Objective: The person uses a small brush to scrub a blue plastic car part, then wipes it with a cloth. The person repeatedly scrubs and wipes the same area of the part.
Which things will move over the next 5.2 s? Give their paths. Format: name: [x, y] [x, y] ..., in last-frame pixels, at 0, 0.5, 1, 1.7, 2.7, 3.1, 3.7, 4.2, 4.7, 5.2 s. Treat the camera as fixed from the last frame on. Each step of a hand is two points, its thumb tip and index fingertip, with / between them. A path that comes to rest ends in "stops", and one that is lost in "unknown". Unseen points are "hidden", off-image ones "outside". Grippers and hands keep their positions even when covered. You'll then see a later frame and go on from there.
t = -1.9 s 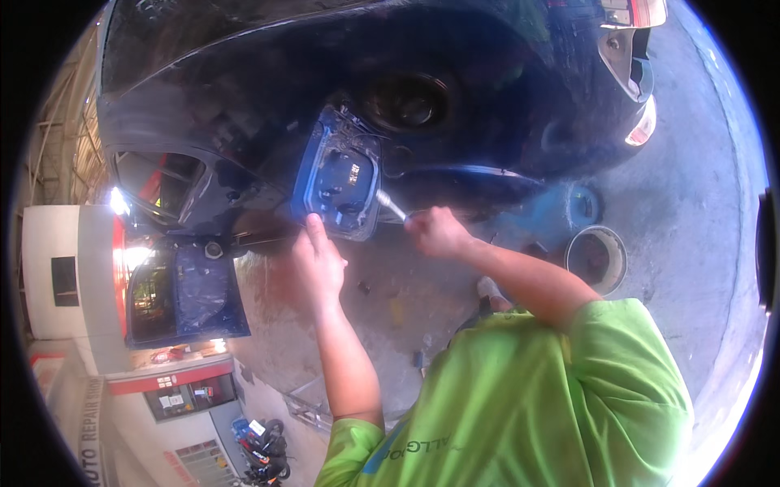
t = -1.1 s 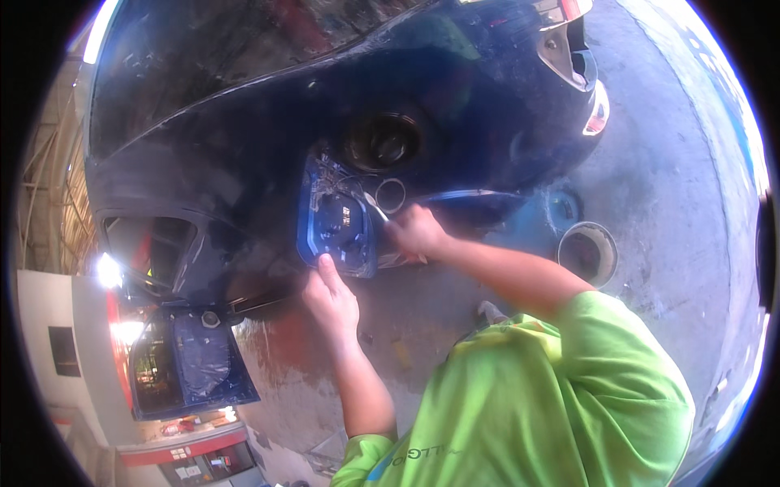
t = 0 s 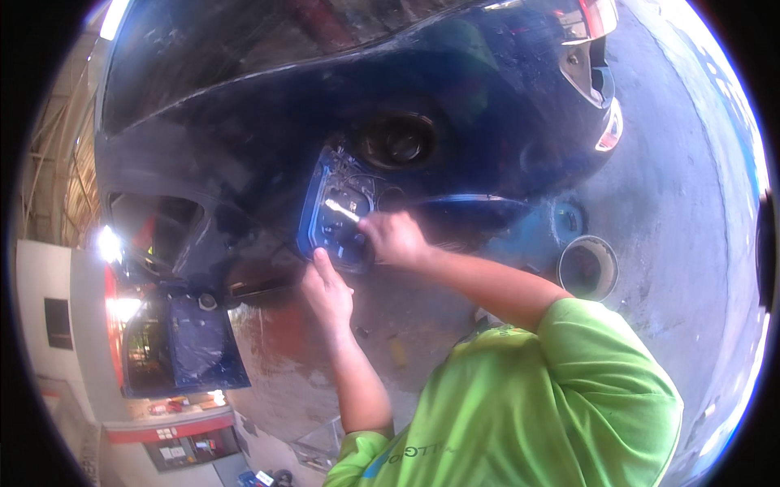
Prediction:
white and blue toothbrush: [356, 218] [378, 207] [373, 219] [386, 223] [365, 216] [352, 213] [359, 210] [352, 221] [350, 198] [368, 204]
left hand: [316, 247]/[337, 263] [315, 247]/[334, 258] [313, 253]/[334, 267] [308, 256]/[328, 268] [305, 255]/[328, 269] [303, 257]/[327, 270] [299, 259]/[326, 275] [302, 256]/[331, 272] [311, 252]/[337, 277] [315, 249]/[337, 279]
right hand: [362, 221]/[368, 228] [382, 211]/[387, 231] [378, 222]/[377, 241] [391, 220]/[394, 238] [373, 223]/[376, 238] [358, 213]/[363, 233] [366, 214]/[365, 228] [359, 221]/[361, 236] [354, 200]/[359, 227] [368, 204]/[370, 221]

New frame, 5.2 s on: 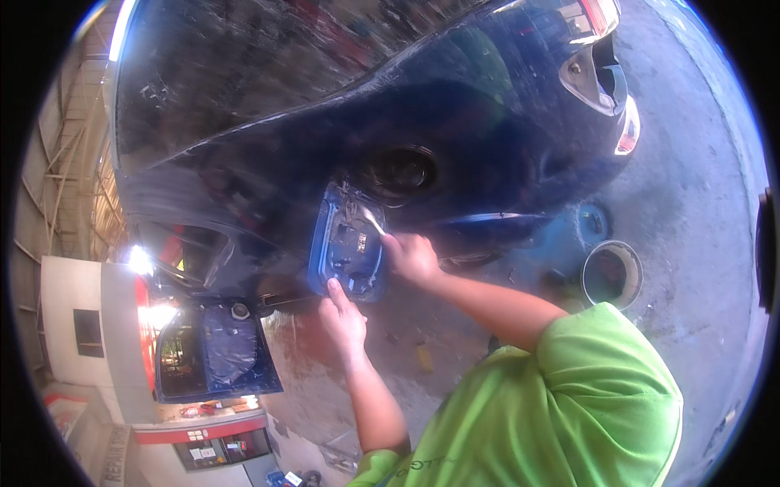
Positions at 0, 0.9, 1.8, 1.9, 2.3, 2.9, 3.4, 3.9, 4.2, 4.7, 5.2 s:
white and blue toothbrush: [380, 230] [368, 235] [367, 203] [364, 199] [377, 198] [373, 197] [383, 193] [371, 161] [371, 162] [361, 162] [372, 153]
left hand: [330, 278]/[352, 304] [328, 278]/[351, 304] [331, 274]/[354, 291] [332, 274]/[354, 292] [334, 275]/[355, 292] [352, 273]/[365, 287] [352, 271]/[364, 290] [381, 266]/[383, 275] [396, 268]/[389, 269] [373, 276]/[374, 282] [377, 277]/[375, 277]
right hand: [380, 231]/[384, 245] [374, 241]/[381, 263] [378, 209]/[382, 217] [375, 205]/[380, 211] [377, 201]/[387, 207] [379, 202]/[390, 210] [393, 200]/[408, 205] [369, 160]/[392, 144] [379, 164]/[392, 148] [366, 159]/[374, 146] [370, 149]/[387, 121]

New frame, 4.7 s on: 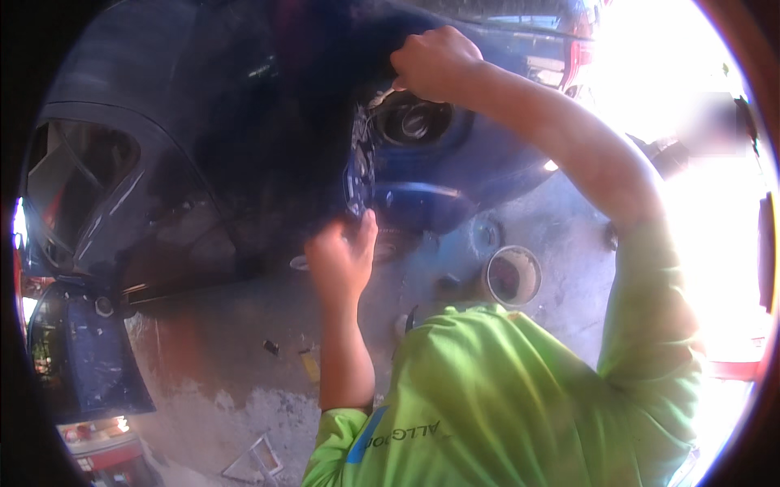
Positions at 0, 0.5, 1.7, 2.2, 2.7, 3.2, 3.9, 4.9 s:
white and blue toothbrush: [392, 90] [407, 86] [469, 103] [419, 182] [422, 166] [401, 223] [506, 297] [501, 296]
left hand: [377, 213]/[364, 227] [379, 215]/[365, 221] [365, 218]/[354, 230] [387, 245]/[380, 249] [409, 258]/[402, 262] [370, 261]/[385, 267] [476, 256]/[486, 271] [458, 300]/[469, 298]
right hand: [406, 87]/[413, 80] [414, 80]/[435, 66] [459, 110]/[470, 121] [424, 186]/[431, 196] [420, 159]/[399, 179] [400, 214]/[400, 239] [503, 299]/[504, 306] [502, 297]/[499, 295]

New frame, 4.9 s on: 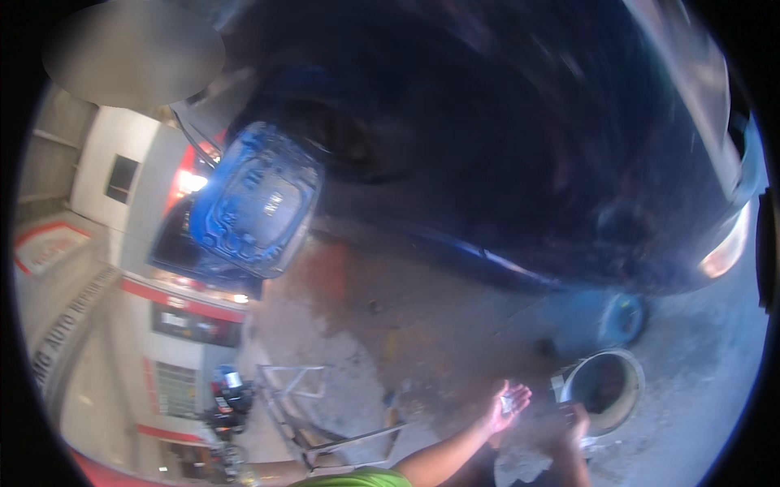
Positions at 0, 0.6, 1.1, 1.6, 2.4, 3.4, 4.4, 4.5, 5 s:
white and blue toothbrush: [565, 408] [454, 354] [347, 169] [358, 175] [346, 155] [343, 188] [357, 173] [360, 184] [379, 189]
left hand: [506, 380]/[520, 386] [431, 264]/[450, 292] [351, 242]/[358, 247] [347, 247]/[345, 257] [341, 258]/[353, 264] [329, 254]/[348, 261] [329, 256]/[347, 265] stops
right hand: [567, 410]/[565, 405] [454, 362]/[451, 351] [358, 179]/[356, 169] [360, 180]/[368, 187] [349, 176]/[360, 184] [340, 191]/[350, 200] [359, 196]/[368, 201] [358, 197]/[367, 204] [378, 205]/[391, 215]

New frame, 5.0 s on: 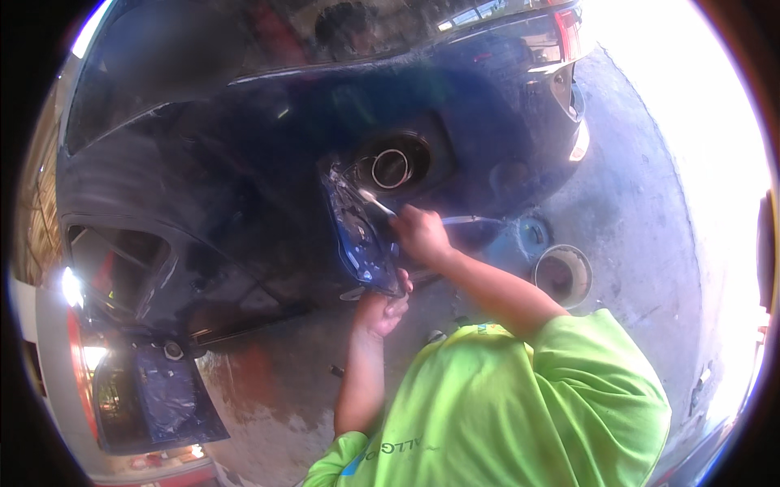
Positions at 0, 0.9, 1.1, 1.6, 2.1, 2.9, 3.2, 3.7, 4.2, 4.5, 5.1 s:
white and blue toothbrush: [390, 213] hidden hidden hidden hidden hidden hidden hidden [361, 148] [360, 147] [374, 147]
blue fuel filler door: [360, 235] [408, 199] [413, 191] [420, 189] [421, 187] [414, 190] [415, 184] [419, 184] [403, 200] [403, 202] [392, 212]
left hand: [389, 275]/[400, 276] [420, 235]/[443, 235] [425, 230]/[451, 232] [430, 231]/[456, 233] [427, 232]/[450, 231] [438, 238]/[462, 240] [448, 229]/[473, 234] [424, 229]/[449, 237] [412, 240]/[438, 240] [418, 244]/[442, 241] [415, 254]/[428, 254]
right hand: [396, 223]/[408, 226] [426, 200]/[424, 191] [435, 190]/[431, 179] [446, 190]/[443, 184] [429, 197]/[426, 199] [453, 178]/[448, 169] [459, 168]/[452, 159] [438, 190]/[433, 188] [383, 146]/[392, 142] [380, 151]/[389, 149] [387, 148]/[387, 146]

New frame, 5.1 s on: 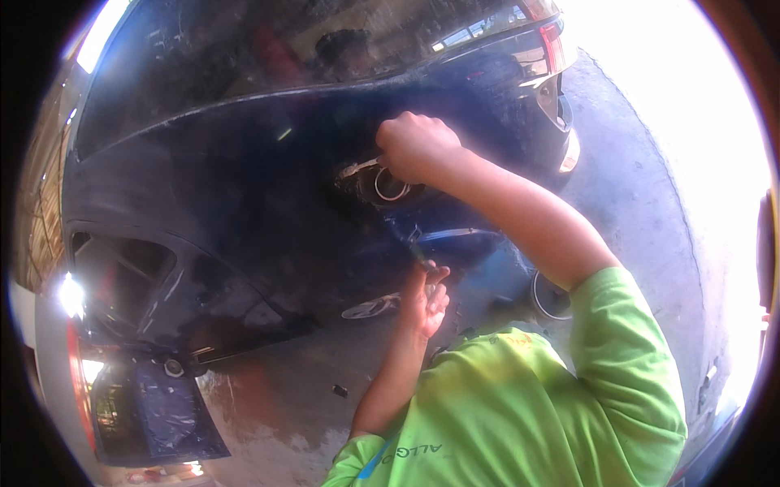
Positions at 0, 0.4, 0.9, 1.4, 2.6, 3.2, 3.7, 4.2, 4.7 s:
white and blue toothbrush: [375, 162] [363, 183] [353, 208] [346, 218] [358, 210] [348, 229] [360, 223] [358, 271] [444, 323]
blue fuel filler door: [392, 225] [363, 234] [340, 251] [341, 253] [333, 257] [332, 253] [327, 255] [326, 254] [320, 273]
left hand: [416, 265]/[428, 265] [403, 292]/[407, 293] [383, 304]/[379, 309] [385, 296]/[385, 306] [376, 302]/[378, 314] [375, 295]/[375, 308] [369, 302]/[370, 313] [368, 305]/[372, 315] [377, 302]/[403, 308]
right hand: [387, 163]/[387, 161] [383, 185]/[390, 184] [364, 217]/[370, 229] [335, 209]/[337, 235] [357, 215]/[369, 238] [349, 237]/[359, 246] [361, 234]/[363, 237] [379, 272]/[386, 272] [453, 323]/[456, 327]

